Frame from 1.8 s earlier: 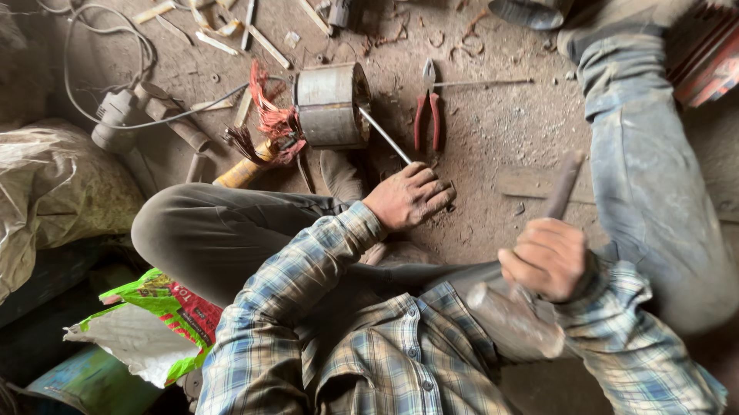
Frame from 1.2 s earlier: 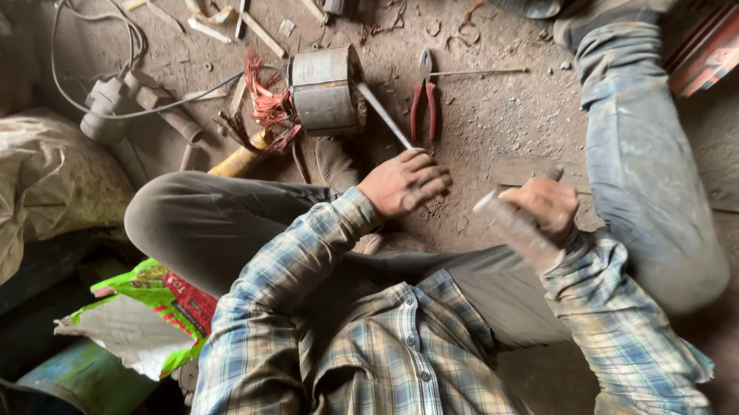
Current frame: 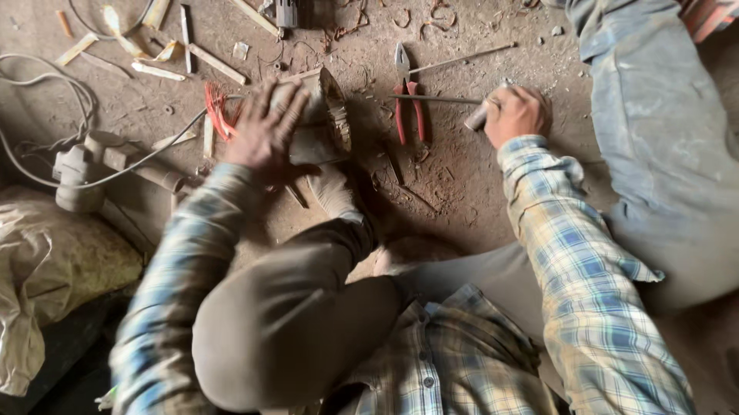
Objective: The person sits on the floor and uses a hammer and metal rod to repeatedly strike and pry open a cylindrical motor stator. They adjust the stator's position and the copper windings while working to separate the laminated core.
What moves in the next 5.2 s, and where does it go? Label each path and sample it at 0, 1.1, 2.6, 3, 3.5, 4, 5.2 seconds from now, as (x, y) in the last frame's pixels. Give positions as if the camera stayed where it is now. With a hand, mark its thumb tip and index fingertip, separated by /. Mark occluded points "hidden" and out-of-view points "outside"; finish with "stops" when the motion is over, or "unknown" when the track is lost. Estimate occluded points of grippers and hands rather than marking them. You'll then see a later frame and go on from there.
cylindrical motor stator with copper windings: (307, 118) (312, 112) (313, 101) (310, 103) (307, 105) (308, 103) (302, 106)
metal hammer: (485, 111) (504, 113) (368, 90) (370, 85) (405, 69) (388, 86) (358, 96)
long dark metal rod: (448, 99) (463, 90) stops
left hand: (321, 167)/(302, 87) (345, 157)/(302, 96) (353, 151)/(307, 96) stops
right hand: (490, 105)/(494, 103) (501, 142)/(532, 124) (385, 114)/(372, 113) (384, 113)/(375, 114) (404, 100)/(393, 109) (396, 105)/(390, 100) (386, 113)/(379, 117)

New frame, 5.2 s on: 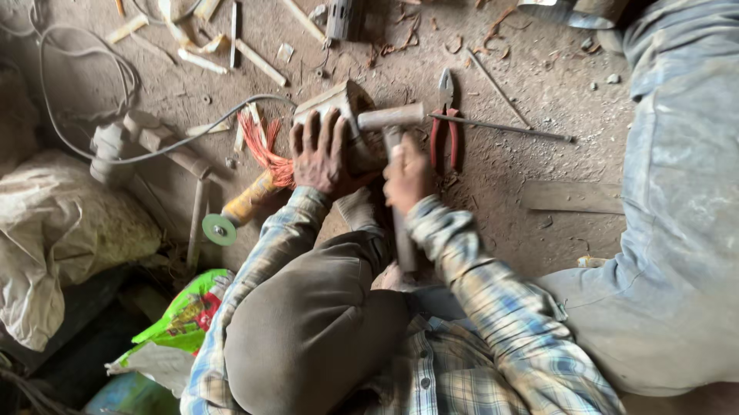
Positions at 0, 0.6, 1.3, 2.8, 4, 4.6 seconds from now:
cylindrical motor stator with copper windings: (337, 127) (340, 123) (340, 124) (334, 122) (330, 159) (315, 147)
metal hammer: (391, 116) (396, 107) (468, 94) (457, 165) (457, 165) (437, 190)
thin metal rod with bolt head: (499, 89) (499, 89) (499, 89) (484, 88) (523, 183) (472, 145)
left hand: (377, 172)/(340, 115) (374, 173)/(336, 112) (373, 170)/(337, 112) (369, 166)/(332, 106) (350, 142)/(333, 78) (438, 126)/(458, 120)
right hand: (418, 135)/(410, 137) (403, 138)/(395, 130) (452, 124)/(447, 109) (497, 139)/(497, 141) (561, 116)/(565, 101) (457, 177)/(465, 180)

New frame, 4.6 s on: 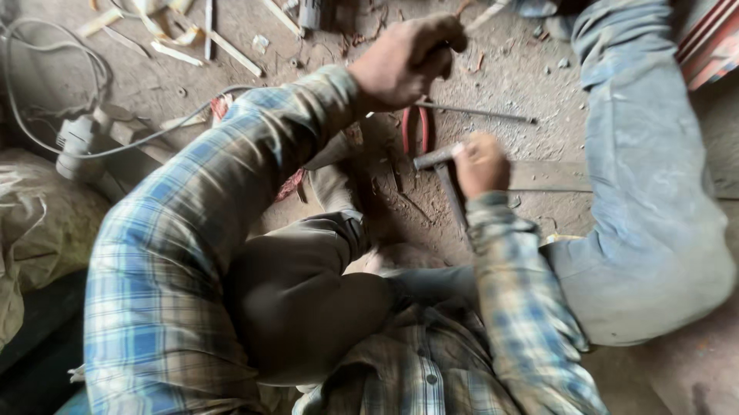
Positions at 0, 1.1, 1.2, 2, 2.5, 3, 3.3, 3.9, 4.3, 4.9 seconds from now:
metal hammer: (439, 157) (447, 153) (448, 150) (601, 44) (511, 29) (527, 30) (573, 46) (486, 70) (560, 67) (487, 81)
thin metal rod with bolt head: (476, 23) (410, 57) (411, 55) (428, 53) (431, 62) (436, 68) (435, 77) (430, 85) stops
left hand: (441, 54)/(461, 49) (409, 63)/(401, 73) (409, 63)/(400, 71) (431, 65)/(425, 63) (427, 68)/(427, 74) (428, 84)/(435, 72) (426, 86)/(435, 80) (429, 91)/(429, 89) stops
right hand: (459, 137)/(467, 140) (449, 176)/(458, 169) (450, 174)/(457, 168) (569, 54)/(588, 42) (511, 62)/(511, 66) (517, 59)/(518, 74) (551, 56)/(542, 68) (507, 77)/(502, 80) (529, 72)/(536, 73) (489, 102)/(488, 110)

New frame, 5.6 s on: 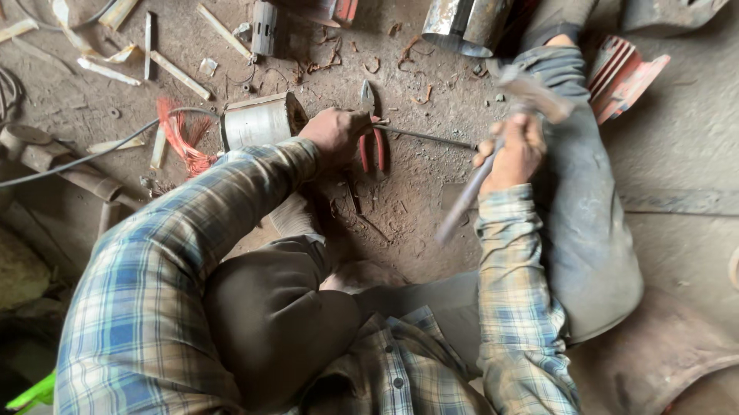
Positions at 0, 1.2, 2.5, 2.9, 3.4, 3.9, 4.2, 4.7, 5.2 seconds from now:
cylindrical motor stator with copper windings: (263, 129) (260, 147) (268, 143) (266, 151) (268, 151) (270, 153) (267, 148) (272, 156) (253, 171)
metal hammer: (535, 93) (393, 113) (475, 89) (442, 89) (433, 92) (424, 101) (348, 116) (404, 158) (403, 174)
thin metal rod with bolt head: (372, 123) (333, 130) (333, 130) (333, 130) (333, 130) (333, 130) (333, 130) (343, 123) (354, 114)
left hand: (357, 132)/(365, 125) (304, 180)/(263, 101) (308, 177)/(267, 110) (285, 152)/(269, 106) (271, 146)/(271, 111) (273, 147)/(273, 113) (275, 144)/(271, 112) (287, 155)/(279, 124) (261, 166)/(249, 136)
right hand: (512, 112)/(504, 119) (397, 131)/(393, 129) (453, 107)/(453, 103) (438, 109)/(435, 109) (425, 110)/(419, 109) (419, 118)/(415, 119) (355, 139)/(355, 145) (399, 149)/(408, 144) (391, 117)/(368, 90)

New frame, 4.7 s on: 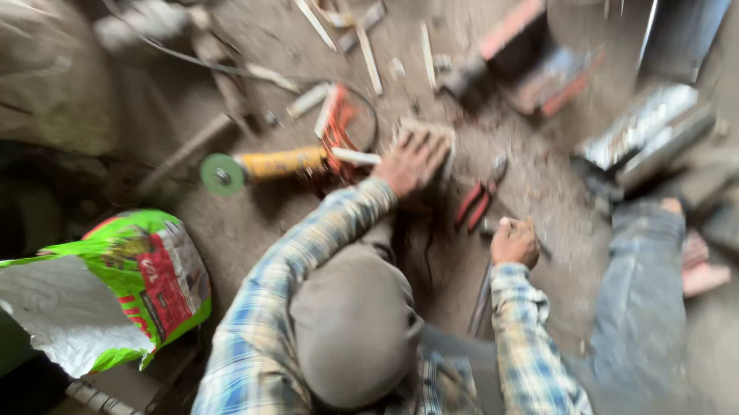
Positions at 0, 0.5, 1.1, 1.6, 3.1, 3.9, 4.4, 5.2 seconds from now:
cylindrical motor stator with copper windings: (420, 159) (411, 148) (437, 148) (440, 137) (452, 134) (455, 138) (448, 133) (447, 139)
metal hammer: (503, 228) (490, 241) stops
thin metal rod with bolt head: (475, 166) (491, 165) (561, 170) (591, 162) stops
white insulation strip: (356, 157) (356, 157) hidden hidden (371, 137) (363, 152) (359, 160) (280, 112)
left hand: (428, 166)/(443, 140) (411, 162)/(424, 135) (393, 153)/(396, 120) (361, 136)/(366, 130) (350, 139)/(351, 127) (351, 119)/(349, 120) (334, 141)/(327, 139) (314, 123)/(307, 115)
right hand: (503, 219)/(510, 219) (522, 194)/(520, 163) (514, 185)/(534, 163) (393, 126)/(409, 101) (414, 117)/(426, 98) (410, 120)/(421, 101) stops

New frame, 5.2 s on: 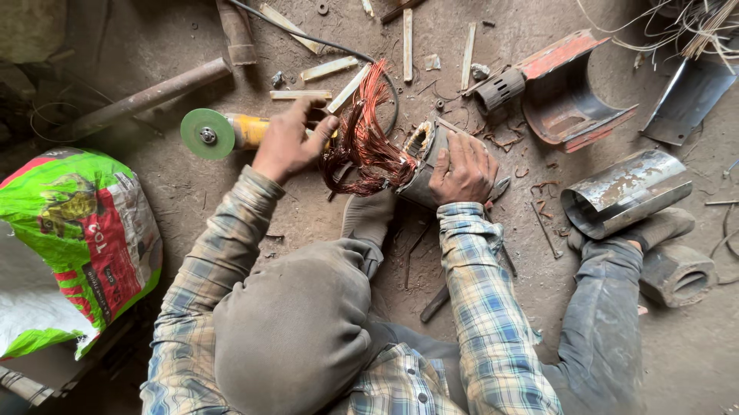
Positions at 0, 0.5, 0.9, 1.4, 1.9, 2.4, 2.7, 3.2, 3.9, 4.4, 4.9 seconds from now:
cylindrical motor stator with copper windings: (441, 164) (430, 150) (437, 135) (436, 117) (412, 92) (412, 92) (412, 92) (412, 92) (395, 103) (399, 109) (401, 114)
metal hammer: (446, 293) (446, 293) (446, 293) (446, 293) (446, 293) (514, 263) (502, 245) (486, 236) (459, 231) stops
long dark metal rod: (500, 229) (500, 229) (500, 229) (500, 229) (500, 229) (500, 229) (500, 229) (500, 229) (494, 237) (485, 220) (508, 217)
left hand: (329, 114)/(317, 96) (316, 152)/(320, 153) (324, 140)/(331, 150) (279, 104)/(300, 133) (304, 122)/(310, 115) (607, 328)/(612, 295) (595, 299)/(621, 285) (566, 248)/(554, 247) (517, 139)/(512, 115) (493, 145)/(491, 115) (497, 149)/(493, 122)
right hand: (443, 146)/(452, 129) (437, 138)/(447, 119) (451, 125)/(460, 110) (434, 163)/(461, 128) (493, 232)/(510, 225) (486, 241)/(494, 231) (482, 231)/(490, 223) (486, 233)/(492, 226) (498, 254)/(502, 249) (490, 237)/(494, 238) (503, 246)/(501, 240)

